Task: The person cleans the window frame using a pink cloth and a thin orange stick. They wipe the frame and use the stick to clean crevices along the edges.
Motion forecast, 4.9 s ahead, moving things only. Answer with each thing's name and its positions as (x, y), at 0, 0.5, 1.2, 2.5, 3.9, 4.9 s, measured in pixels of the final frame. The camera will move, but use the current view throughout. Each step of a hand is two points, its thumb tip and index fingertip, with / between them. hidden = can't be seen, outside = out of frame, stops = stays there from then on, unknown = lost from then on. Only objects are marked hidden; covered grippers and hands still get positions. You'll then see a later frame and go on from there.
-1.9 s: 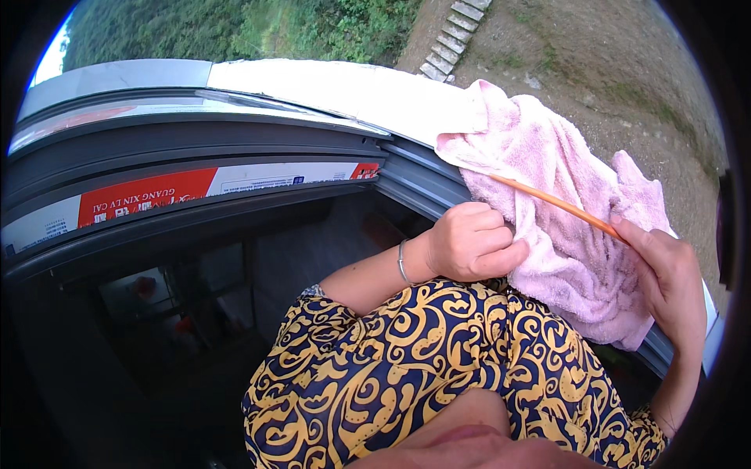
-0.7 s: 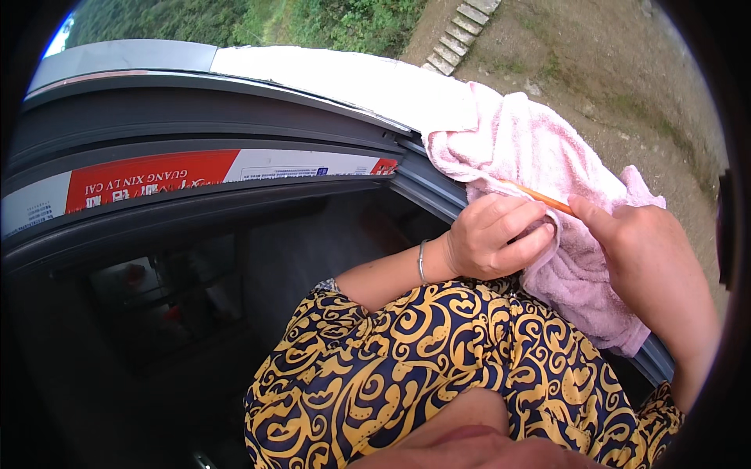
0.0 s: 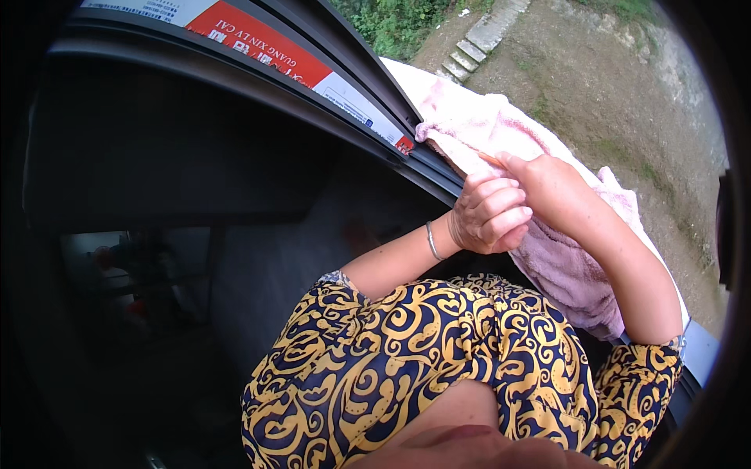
pink cloth: (516, 152) (531, 167) (543, 224) (583, 252) (542, 202) (661, 306)
thin orange stick: (493, 159) (495, 158) (536, 183) (623, 254) (613, 220) (679, 335)
left hand: (522, 223)/(526, 211) (531, 219)/(529, 201) (524, 209)/(519, 195) (541, 210)/(536, 207) (478, 179)/(464, 174) (635, 348)/(638, 342)
right hand: (525, 181)/(517, 174) (532, 186)/(519, 167) (568, 212)/(549, 182) (600, 319)/(626, 291) (617, 271)/(620, 265) (653, 364)/(658, 361)

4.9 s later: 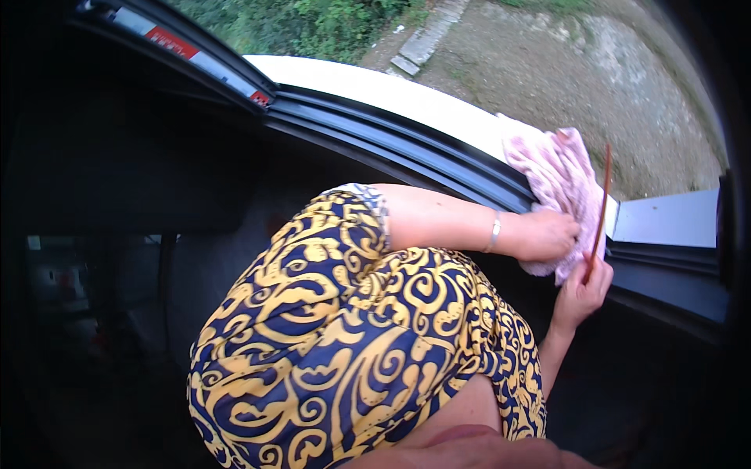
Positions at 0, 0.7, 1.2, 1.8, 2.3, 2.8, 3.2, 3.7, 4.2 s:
pink cloth: (563, 193) (460, 129) (378, 132) (389, 136) (441, 131) (459, 156) (499, 161) (523, 163) (545, 181)
thin orange stick: (603, 213) (561, 146) (379, 118) (376, 178) (384, 195) (472, 245) (540, 295) (579, 296) (595, 308)
left hand: (552, 250)/(555, 244) (383, 62)/(401, 56) (325, 97)/(328, 91) (329, 153)/(328, 141) (343, 133)/(349, 124) (413, 174)/(419, 166) (492, 202)/(494, 192) (553, 235)/(553, 228) (568, 239)/(582, 234)
right hand: (584, 257)/(588, 251) (562, 205)/(561, 192) (437, 159)/(422, 136) (402, 191)/(381, 172) (343, 198)/(356, 188) (469, 239)/(459, 244) (540, 285)/(522, 286) (574, 266)/(562, 275) (590, 269)/(583, 257)

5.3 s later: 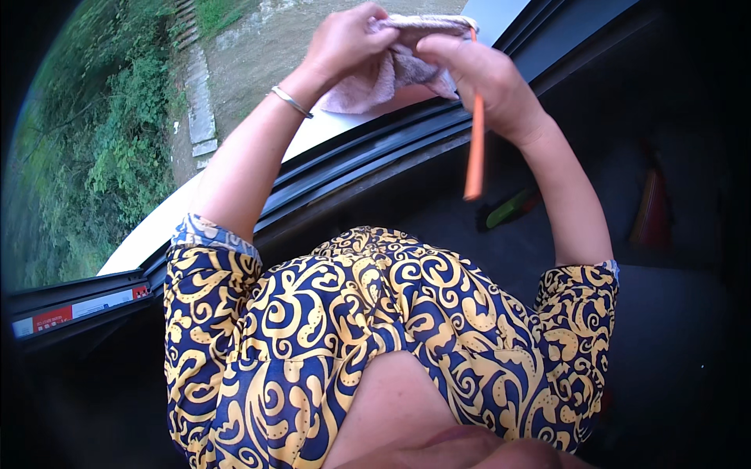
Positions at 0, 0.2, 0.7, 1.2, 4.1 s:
pink cloth: (387, 68) (332, 61) (337, 156) (388, 107) (286, 146)
thin orange stick: (478, 117) (559, 63) (423, 200) (462, 177) (404, 24)
left hand: (393, 37)/(383, 24) (330, 34)/(326, 23) (350, 163)/(352, 143) (451, 114)/(447, 107) (249, 188)/(255, 168)
right hand: (446, 76)/(426, 57) (480, 13)/(449, 5) (397, 156)/(388, 147) (449, 139)/(446, 133) (401, 61)/(399, 58)

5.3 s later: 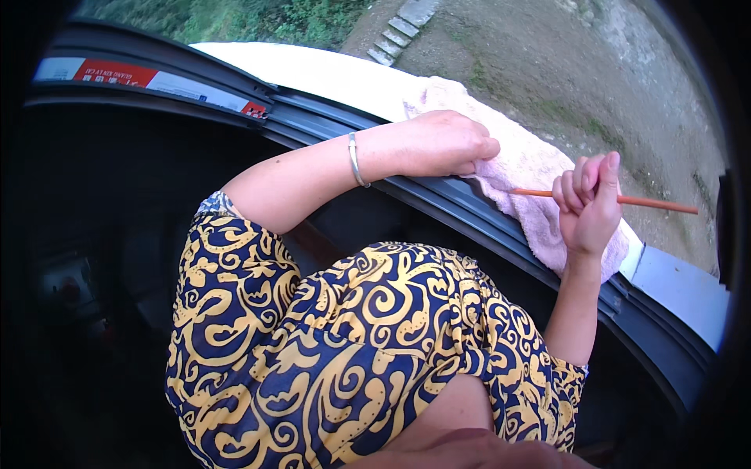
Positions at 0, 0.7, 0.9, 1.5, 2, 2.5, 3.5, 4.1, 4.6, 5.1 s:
pink cloth: (522, 170) (628, 246) (624, 230) (624, 221) (630, 263) (644, 268) (576, 149) (576, 220) (579, 213) (575, 196)
thin orange stick: (604, 198) (611, 217) (578, 267) (582, 279) (580, 298) (602, 298) (544, 285) (544, 339) (574, 286) (587, 262)
left hand: (471, 167)/(477, 155) (597, 248)/(600, 243) (608, 253)/(611, 252) (616, 267)/(615, 257) (633, 267)/(641, 254) (666, 266)/(658, 251) (590, 120)/(593, 111) (547, 227)/(558, 214) (542, 233)/(554, 226) (546, 234)/(556, 225)
right hand: (617, 157)/(592, 188) (619, 222)/(616, 226) (602, 252)/(603, 263) (606, 285)/(611, 272) (609, 287)/(606, 283) (640, 295)/(637, 290) (563, 266)/(549, 263) (562, 331)/(553, 326) (600, 281)/(595, 271) (607, 264)/(605, 256)

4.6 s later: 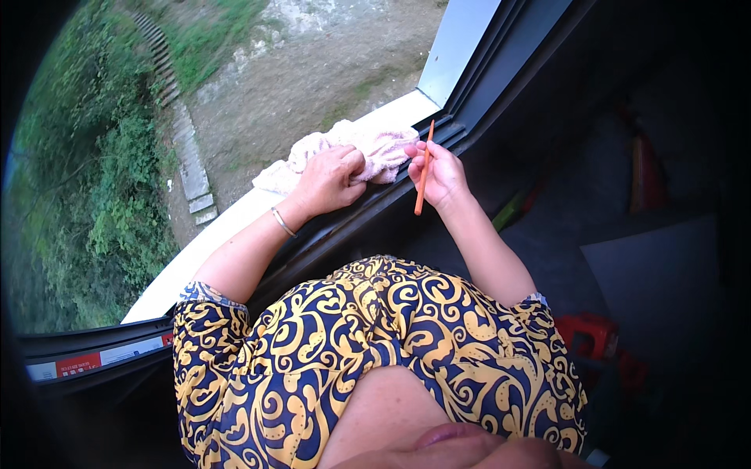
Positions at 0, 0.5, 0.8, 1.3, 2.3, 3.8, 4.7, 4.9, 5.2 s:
pink cloth: (352, 147) (337, 146) (331, 147) (330, 147) (324, 146) hidden (352, 121) (360, 152) (372, 182)
thin orange stick: (425, 166) (416, 148) (412, 151) (412, 148) (410, 148) (394, 119) (423, 210) (426, 222) (407, 202)
right hand: (428, 140)/(418, 143) (424, 128)/(417, 129) (424, 130)/(413, 129) (429, 125)/(417, 126) (427, 125)/(414, 127) (391, 119)/(393, 119) (421, 204)/(416, 220) (405, 186)/(400, 199) (408, 200)/(400, 204)

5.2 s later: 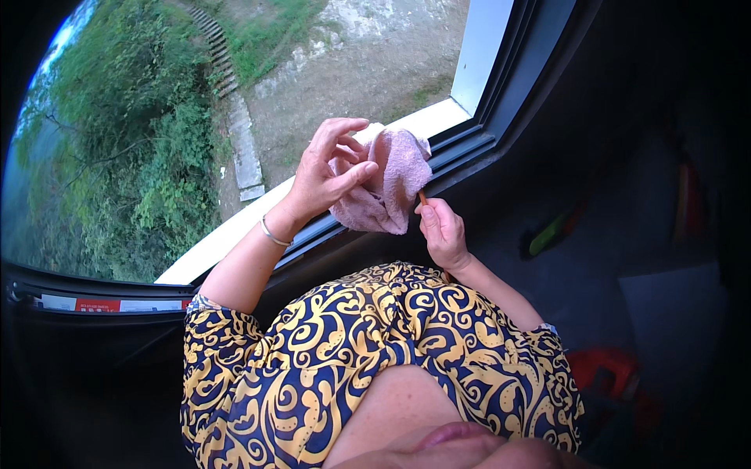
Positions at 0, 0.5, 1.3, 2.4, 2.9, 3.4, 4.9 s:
pink cloth: (387, 182) (398, 167) (401, 130) (430, 119) (421, 137) (417, 147) (385, 141)
thin orange stick: (427, 206) (444, 196) (459, 199) (431, 208) (425, 195) (400, 178) (413, 218)
left hand: (378, 177)/(376, 138) (391, 130)/(385, 124) (456, 33)/(444, 39) (423, 134)/(425, 112) (430, 218)/(426, 137) (392, 194)/(401, 146) (434, 181)/(424, 177)
right hand: (427, 205)/(421, 209) (441, 189)/(432, 193) (470, 206)/(470, 213) (425, 155)/(418, 155) (431, 146)/(424, 158) (436, 152)/(420, 148) (405, 170)/(417, 160)

